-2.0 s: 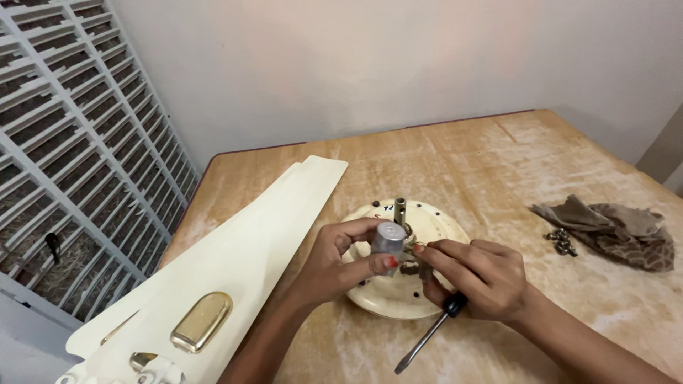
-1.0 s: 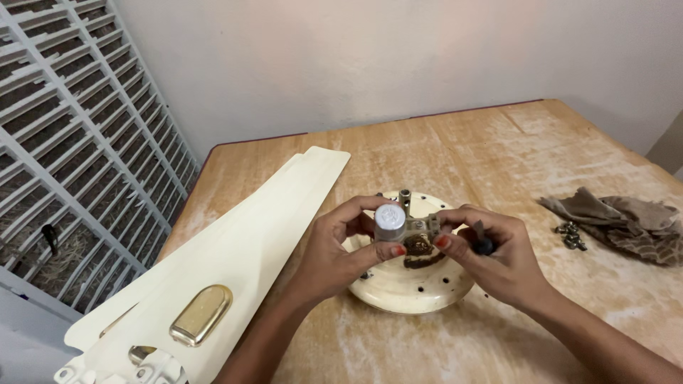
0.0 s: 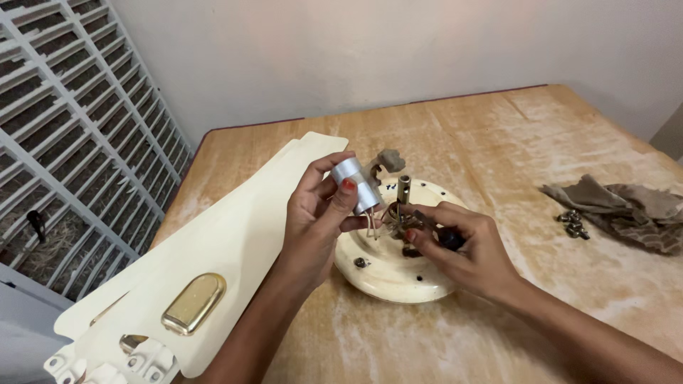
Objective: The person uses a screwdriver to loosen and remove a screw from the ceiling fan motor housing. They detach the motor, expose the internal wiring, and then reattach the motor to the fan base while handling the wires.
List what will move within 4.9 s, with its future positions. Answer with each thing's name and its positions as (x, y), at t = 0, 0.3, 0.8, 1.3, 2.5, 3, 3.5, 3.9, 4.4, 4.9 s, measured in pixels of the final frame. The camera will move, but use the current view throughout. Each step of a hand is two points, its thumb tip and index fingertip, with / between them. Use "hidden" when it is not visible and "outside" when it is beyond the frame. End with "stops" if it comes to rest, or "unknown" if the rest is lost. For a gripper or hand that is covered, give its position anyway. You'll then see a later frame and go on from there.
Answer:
silver cylindrical capacitor with clip and wires: (356, 186) (361, 189) (394, 214) (423, 217) (529, 125) stops
black-handled screwdriver: (440, 231) (442, 231) (471, 242) (494, 221) (590, 149) (590, 147) (587, 149) (589, 147) (592, 148) (593, 152)
left hand: (350, 183)/(353, 158) (356, 187)/(355, 162) (395, 226)/(387, 188) (418, 244)/(408, 180) (412, 237)/(415, 234) (390, 215)/(391, 216) (381, 209)/(383, 204) (405, 231)/(406, 215) (388, 209)/(388, 209) (400, 232)/(414, 220)
right hand: (416, 238)/(407, 213) (420, 241)/(418, 227) (424, 246)/(442, 182) (452, 224)/(445, 204) (556, 129)/(540, 142) (556, 130)/(536, 141) (552, 131)/(534, 144) (555, 131)/(536, 141) (558, 131)/(535, 145) (558, 133)/(536, 150)

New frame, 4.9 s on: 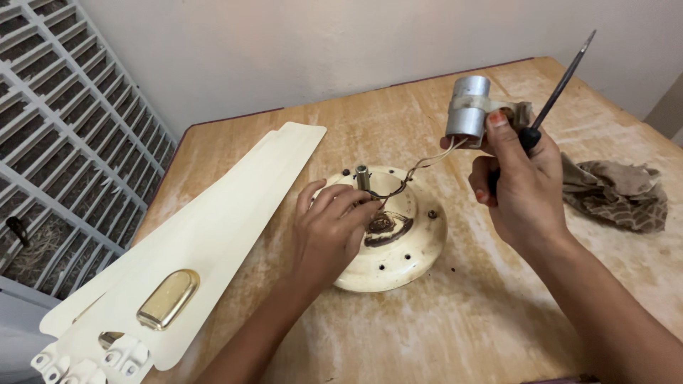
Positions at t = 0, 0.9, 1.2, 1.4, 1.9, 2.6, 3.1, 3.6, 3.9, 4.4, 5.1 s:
silver cylindrical capacitor with clip and wires: (468, 109) (453, 116) (446, 122) (441, 124) (443, 118) (432, 121) (399, 153) (414, 135) (408, 145) (409, 170) (411, 175)
black-handled screwdriver: (534, 129) (522, 133) (519, 136) (512, 138) (514, 138) (508, 140) (483, 157) (486, 145) (463, 146) (453, 159) (452, 166)
left hand: (361, 221)/(374, 208) (370, 226)/(388, 211) (369, 223)/(380, 211) (376, 220)/(371, 215) (370, 210)/(372, 199) (374, 218)/(376, 205) (367, 216)/(364, 201) (358, 208)/(356, 196) (370, 218)/(372, 206) stops
right hand: (498, 112)/(481, 131) (485, 121)/(472, 130) (479, 125)/(467, 136) (473, 127)/(463, 129) (480, 123)/(470, 133) (477, 124)/(473, 132) (453, 151)/(440, 149) (458, 135)/(450, 143) (444, 143)/(432, 164) (439, 161)/(445, 188) (441, 177)/(449, 196)

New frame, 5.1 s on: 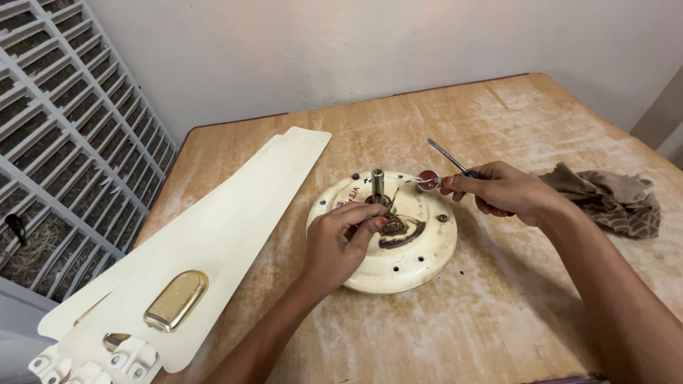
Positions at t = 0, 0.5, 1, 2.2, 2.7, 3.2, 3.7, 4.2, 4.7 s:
black-handled screwdriver: (466, 173) (455, 172) (474, 181) (470, 208) stops
left hand: (383, 221)/(384, 208) (383, 221)/(382, 207) (383, 220)/(382, 207) (376, 220)/(376, 207) (382, 229)/(380, 210) (372, 216)/(371, 204) (378, 219)/(375, 210) (372, 221)/(374, 210) (365, 223)/(372, 208)
right hand: (448, 184)/(454, 203) (450, 175)/(452, 202) (472, 190)/(479, 190) (402, 229)/(396, 213) (412, 222)/(391, 206) (415, 218)/(390, 197) (394, 221)/(388, 207) stops

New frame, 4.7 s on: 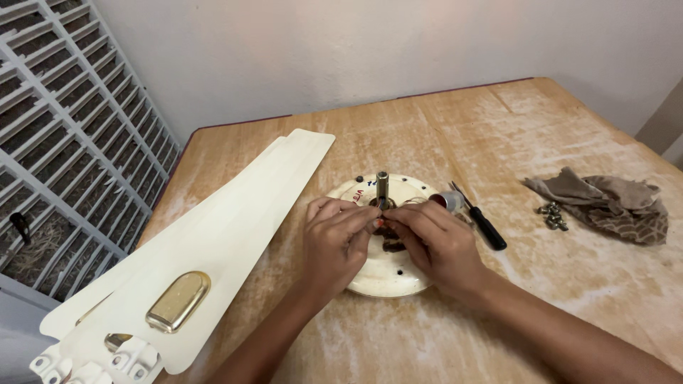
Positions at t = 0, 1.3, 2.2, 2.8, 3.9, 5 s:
right hand: (394, 226)/(392, 211) (396, 219)/(390, 205) (398, 228)/(389, 206) (400, 223)/(393, 205) (407, 233)/(386, 224) (394, 230)/(400, 222)

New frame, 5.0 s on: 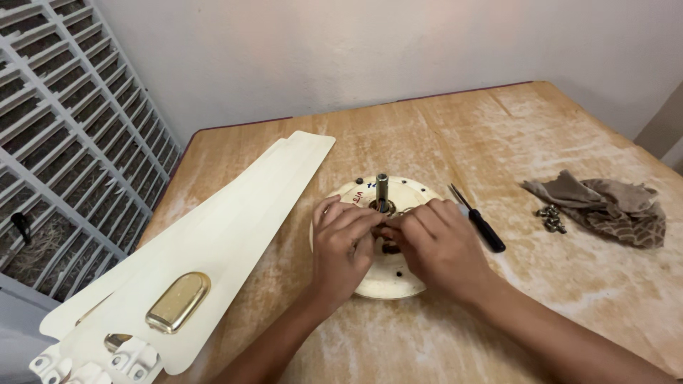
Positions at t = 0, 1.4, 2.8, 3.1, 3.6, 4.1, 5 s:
left hand: (365, 232)/(379, 217) (370, 226)/(382, 212) (376, 227)/(381, 215) (373, 225)/(377, 214) (377, 226)/(378, 217) (387, 227)/(384, 217) (390, 227)/(386, 213)
right hand: (393, 233)/(399, 225) (391, 228)/(398, 216) (397, 229)/(393, 216) (395, 237)/(386, 218) (388, 238)/(392, 212) (414, 228)/(403, 217) (410, 225)/(404, 219)

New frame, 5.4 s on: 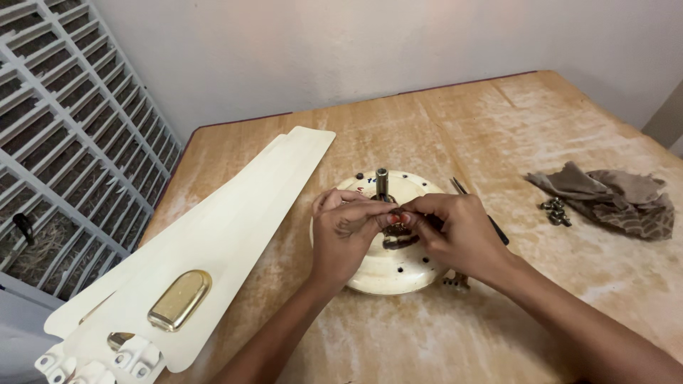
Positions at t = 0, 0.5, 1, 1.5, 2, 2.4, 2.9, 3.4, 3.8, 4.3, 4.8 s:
silver cylindrical capacitor with clip and wires: hidden (454, 274) (456, 283) (454, 283) (447, 295) (438, 291) (434, 288) (431, 293) (422, 288) stops
left hand: (392, 221)/(391, 207) (391, 218)/(389, 205) (393, 220)/(393, 209) (394, 225)/(393, 212) (397, 231)/(393, 211) (383, 224)/(390, 209) (376, 225)/(390, 207) (380, 226)/(389, 212) (379, 224)/(387, 209) (380, 226)/(391, 209) (386, 221)/(394, 210)
right hand: (411, 220)/(404, 214) (404, 219)/(400, 210) (411, 230)/(384, 212) (417, 227)/(392, 212) (421, 222)/(412, 215) (402, 222)/(406, 218) (404, 222)/(402, 213) (397, 220)/(412, 219) (412, 217)/(402, 201) (400, 219)/(410, 211) (468, 170)/(478, 142)

